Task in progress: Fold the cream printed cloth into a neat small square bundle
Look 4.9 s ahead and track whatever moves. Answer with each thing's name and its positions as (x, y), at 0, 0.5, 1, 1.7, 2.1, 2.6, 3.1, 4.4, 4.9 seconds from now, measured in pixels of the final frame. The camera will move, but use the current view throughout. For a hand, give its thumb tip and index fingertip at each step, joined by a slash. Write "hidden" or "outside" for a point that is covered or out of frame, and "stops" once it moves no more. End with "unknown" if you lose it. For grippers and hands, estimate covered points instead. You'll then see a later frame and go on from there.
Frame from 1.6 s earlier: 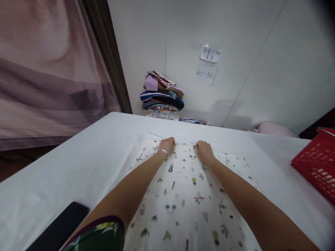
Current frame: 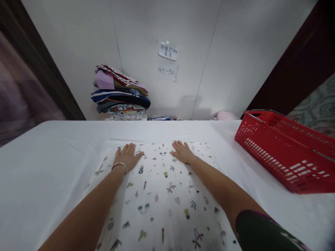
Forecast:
cream printed cloth: (160, 195) (160, 195) (160, 195) (160, 195) (167, 196) stops
left hand: (141, 152)/(134, 145) (142, 152)/(134, 145) (141, 152)/(134, 145) (141, 152)/(135, 145) (141, 153)/(135, 145) (142, 152)/(135, 145) (142, 153)/(133, 145) outside outside
right hand: (172, 152)/(172, 144) (189, 144)/(190, 139) (203, 143)/(204, 145) (206, 142)/(207, 143) (179, 151)/(180, 142) unknown

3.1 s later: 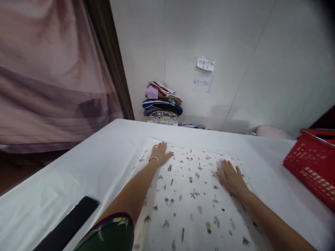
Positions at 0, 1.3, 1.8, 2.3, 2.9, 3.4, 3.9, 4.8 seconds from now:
cream printed cloth: (186, 194) (186, 194) (186, 194) (198, 205) (197, 202) (198, 210) (195, 210) (186, 221)
left hand: (172, 153)/(166, 144) (113, 235)/(116, 210) outside outside outside outside outside outside/(104, 246)
right hand: (219, 172)/(222, 162) (247, 250)/(243, 220) outside outside outside outside outside outside

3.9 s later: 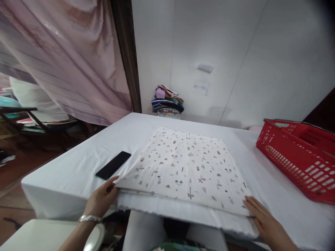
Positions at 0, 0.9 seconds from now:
left hand: (116, 187)/(118, 178) (137, 173)/(139, 166)
right hand: (255, 217)/(242, 203) (242, 196)/(237, 185)

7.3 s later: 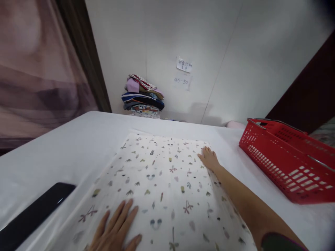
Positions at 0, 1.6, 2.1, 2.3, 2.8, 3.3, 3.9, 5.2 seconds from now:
cream printed cloth: (164, 176) (164, 176) (172, 182) (173, 181) (171, 186) (170, 185) (171, 182) (171, 178)
left hand: (135, 238)/(139, 209) (58, 240)/(53, 239) (56, 242)/(52, 244) (57, 246)/(55, 233) outside/(50, 239) outside/(53, 235) outside/(147, 236) (87, 232)/(100, 228)
right hand: (200, 154)/(203, 148) (242, 220)/(241, 205) unknown

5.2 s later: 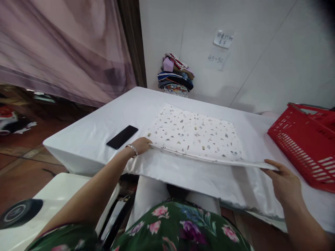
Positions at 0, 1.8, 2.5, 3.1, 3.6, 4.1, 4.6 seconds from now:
cream printed cloth: (195, 137) (190, 141) (188, 142) stops
right hand: (262, 166)/(266, 161) (238, 144)/(239, 147) (237, 142)/(235, 144) (238, 142)/(238, 142) (238, 140)/(238, 139) (237, 137)/(240, 138) (237, 134)/(237, 136)

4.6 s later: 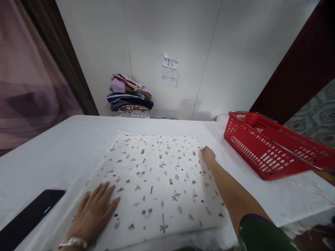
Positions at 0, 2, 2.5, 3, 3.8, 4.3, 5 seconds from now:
cream printed cloth: (154, 182) (152, 172) (152, 172) (155, 173) (154, 175) (159, 179) (159, 179)
right hand: (203, 149)/(203, 151) (196, 137)/(197, 138) (194, 137)/(194, 137) (196, 137)/(196, 136) (187, 142)/(190, 139) stops

